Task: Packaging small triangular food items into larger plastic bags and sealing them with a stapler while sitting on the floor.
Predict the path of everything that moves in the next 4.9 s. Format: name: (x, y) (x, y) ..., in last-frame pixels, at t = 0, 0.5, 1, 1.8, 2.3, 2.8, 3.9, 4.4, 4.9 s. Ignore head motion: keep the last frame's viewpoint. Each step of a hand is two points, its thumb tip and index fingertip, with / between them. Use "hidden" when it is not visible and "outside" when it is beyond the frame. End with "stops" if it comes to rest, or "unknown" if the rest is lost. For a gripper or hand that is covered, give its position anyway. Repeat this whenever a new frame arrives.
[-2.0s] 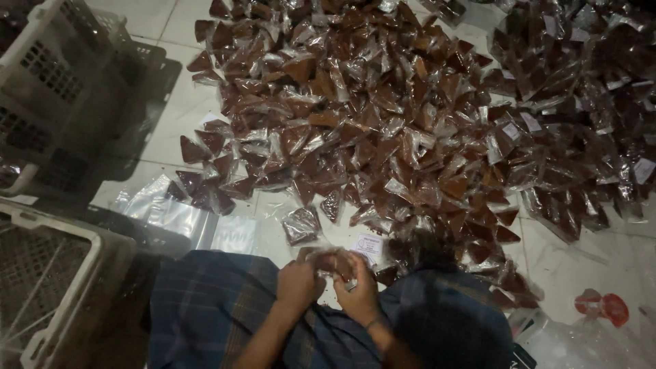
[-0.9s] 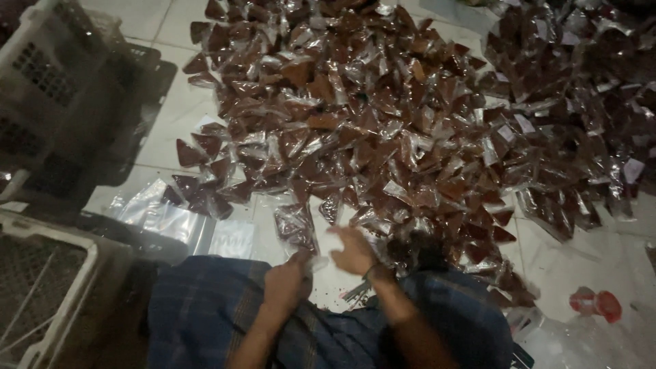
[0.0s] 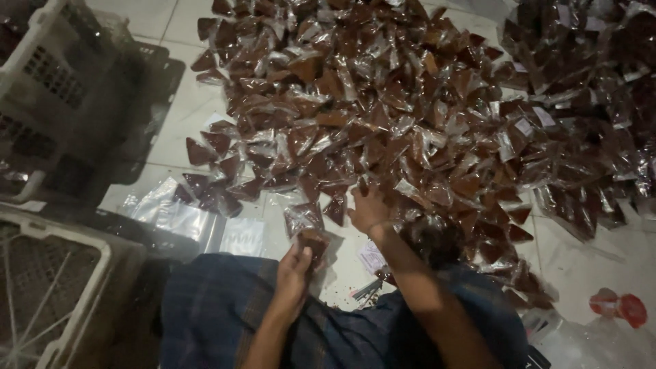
clear plastic bag: (303, 221) (303, 221) (303, 221) (303, 221) (302, 237) (307, 239) (315, 237) (319, 229) (321, 227)
bunch of wrapped brown triangles: (312, 247) (337, 251) (365, 264) (352, 260) (350, 262) (329, 288) (320, 253) hidden hidden
stack of white paper labels: (372, 255) (372, 255) (372, 255) (372, 255) (372, 255) (372, 255) (372, 255) (375, 257) (367, 281)
left hand: (308, 250)/(314, 239) (333, 264)/(334, 251) (345, 289)/(357, 278) (343, 277)/(341, 279) (311, 283)/(295, 255) (309, 289)/(288, 258) (340, 292)/(332, 282) (334, 258)/(328, 265) (353, 268)/(353, 265)
right hand: (349, 210)/(354, 188) (352, 264)/(350, 241) (403, 258)/(373, 239) (348, 273)/(355, 249) (353, 277)/(358, 255) (322, 297)/(328, 282) (332, 255)/(327, 251) (377, 251)/(384, 241) (376, 267)/(377, 260)

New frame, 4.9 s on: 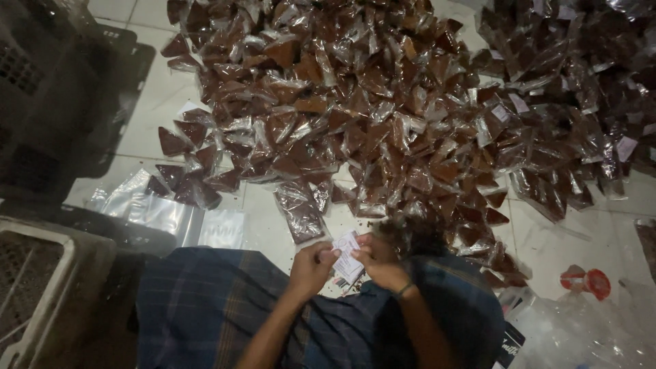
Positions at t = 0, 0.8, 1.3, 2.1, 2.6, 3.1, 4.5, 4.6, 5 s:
clear plastic bag: (301, 215) (301, 221) (308, 235) (306, 228) (284, 215) (289, 212) (276, 212) stops
white paper label: (345, 246) (325, 259) (316, 243) (309, 233) (285, 218) (288, 213) (277, 216) stops
stack of white paper labels: (348, 266) (357, 240) stops
left hand: (335, 255)/(334, 251) (330, 287)/(332, 280) (347, 301)/(346, 302) (306, 225)/(293, 206) (306, 224)/(284, 204) (309, 227)/(287, 202) (280, 221)/(306, 222) (293, 226)/(303, 213) (273, 212)/(310, 226)
right hand: (357, 253)/(358, 246) (335, 271)/(338, 268) (319, 250)/(333, 243) (320, 257)/(320, 245) (305, 233)/(311, 215) (303, 209)/(318, 188) (319, 242)/(308, 230) (315, 244)/(302, 228) (330, 241)/(326, 221)

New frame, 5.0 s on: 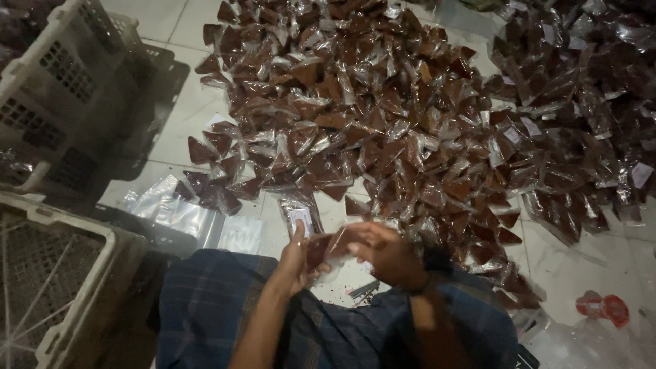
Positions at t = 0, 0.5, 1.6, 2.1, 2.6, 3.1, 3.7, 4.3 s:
clear plastic bag: (300, 218) (300, 218) (314, 228) (310, 227) (314, 233) (312, 233) (316, 232) (332, 238)
bunch of wrapped brown triangles: (330, 247) (329, 265) (350, 268) (334, 270) (325, 261) (324, 259) hidden hidden
white paper label: (300, 222) (300, 222) (312, 225) (308, 224) (310, 226) (309, 225) (314, 225) (328, 233)
left hand: (299, 218)/(333, 234) (323, 227)/(326, 255) (332, 290)/(331, 261) (339, 288)/(344, 265) (335, 297)/(339, 279) (332, 275)/(304, 255) (347, 279)/(349, 269) (316, 251)/(309, 221)
right hand: (354, 248)/(350, 228) (336, 274)/(329, 248) (354, 282)/(361, 256) (341, 284)/(334, 265) (342, 271)/(341, 253) (330, 274)/(341, 253) (351, 270)/(349, 247) (360, 258)/(354, 229)

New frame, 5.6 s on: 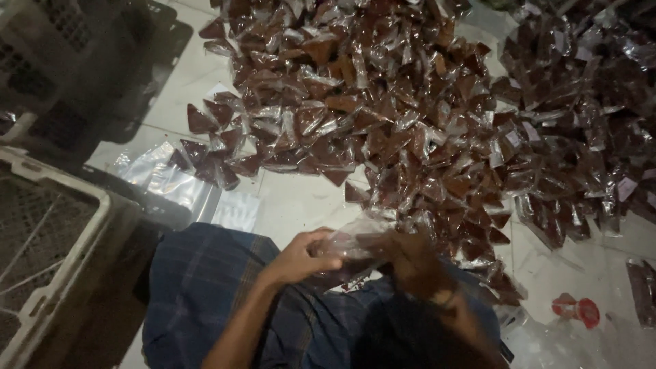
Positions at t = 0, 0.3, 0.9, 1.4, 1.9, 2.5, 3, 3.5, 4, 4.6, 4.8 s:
clear plastic bag: (348, 252) (354, 257) (354, 262) (363, 260) (334, 262) (355, 262) (354, 264) (355, 266) (354, 262) (347, 259) (347, 257)
small metal stapler: (362, 283) (362, 283) (362, 283) (362, 283) (362, 283) (362, 283) (362, 283) (362, 283) (362, 283) (352, 285) (342, 283)
left hand: (344, 269)/(345, 245) (349, 245)/(351, 247) (358, 250)/(357, 249) (355, 262)/(354, 255) (346, 254)/(346, 255) (358, 270)/(353, 267) (359, 259)/(361, 241) (359, 252)/(363, 253) (363, 251)/(360, 233) (346, 249)/(346, 255) (348, 250)/(348, 254)
right hand: (382, 242)/(365, 250) (440, 319)/(439, 299) (371, 234)/(374, 248) (408, 235)/(405, 232) (376, 256)/(373, 269) (403, 241)/(395, 243) (365, 251)/(369, 260) (371, 257)/(370, 241) (364, 262)/(365, 252) (351, 271)/(366, 280) (346, 272)/(352, 277)

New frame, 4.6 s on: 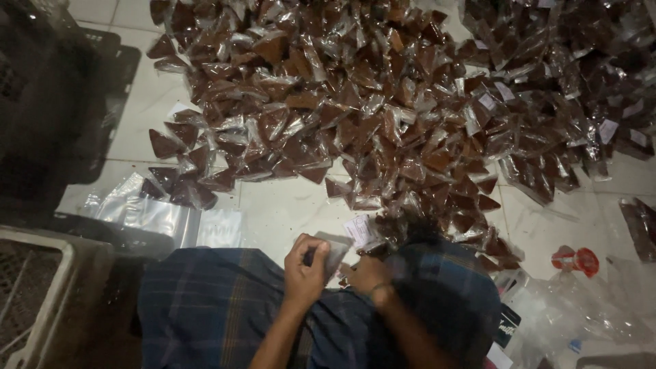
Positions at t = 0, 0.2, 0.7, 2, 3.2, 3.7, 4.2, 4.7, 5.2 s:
small metal stapler: (345, 279) (337, 278) (363, 229) (341, 247) hidden hidden hidden (345, 285) (345, 285)
clear plastic bag: hidden hidden hidden hidden (212, 225) (292, 246) (278, 292) (292, 227) (275, 222)
left hand: (326, 247)/(327, 253) (327, 248)/(328, 251) (345, 244)/(345, 244) (313, 256)/(295, 230) (211, 232)/(205, 230) (306, 270)/(296, 226) (302, 279)/(309, 275) (268, 202)/(264, 193) (301, 252)/(299, 245)
right hand: (341, 266)/(359, 272) (338, 267)/(345, 271) (386, 204)/(371, 218) (357, 241)/(333, 238) (329, 265)/(328, 259) (304, 268)/(304, 269) (340, 265)/(345, 209) (315, 243)/(320, 243) (315, 242)/(314, 243)

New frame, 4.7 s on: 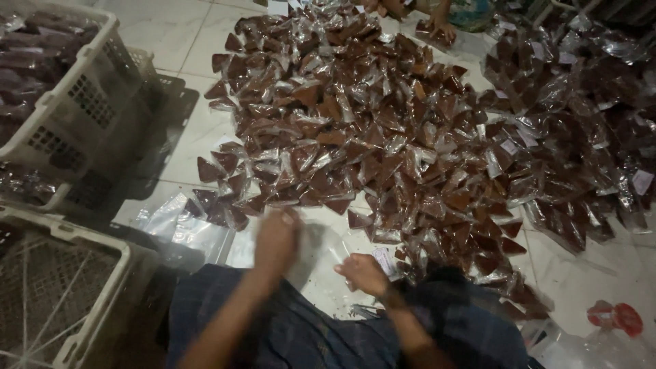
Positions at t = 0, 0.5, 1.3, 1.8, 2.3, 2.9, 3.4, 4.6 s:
stack of white paper labels: (382, 259) (382, 259) (382, 259) (370, 266) (378, 265) (379, 256) (367, 264) (367, 264)
clear plastic bag: (318, 251) (302, 246) (300, 243) (300, 240) (302, 237) (304, 234) (298, 238) (294, 236)
wrapped brown triangle: (359, 220) (359, 220) (359, 220) (359, 220) (359, 220) (359, 220) (358, 217) (340, 228)
left hand: (298, 225)/(294, 217) (325, 277)/(323, 269) (327, 269)/(327, 265) (324, 272)/(330, 261) (320, 271)/(327, 261) (321, 270)/(327, 260) stops
right hand: (339, 269)/(343, 269) (339, 269)/(337, 270) (359, 289)/(356, 286) (367, 274)/(382, 253) (374, 262)/(381, 256) (371, 259)/(375, 250) (360, 229)/(371, 221) (368, 239)/(373, 245)

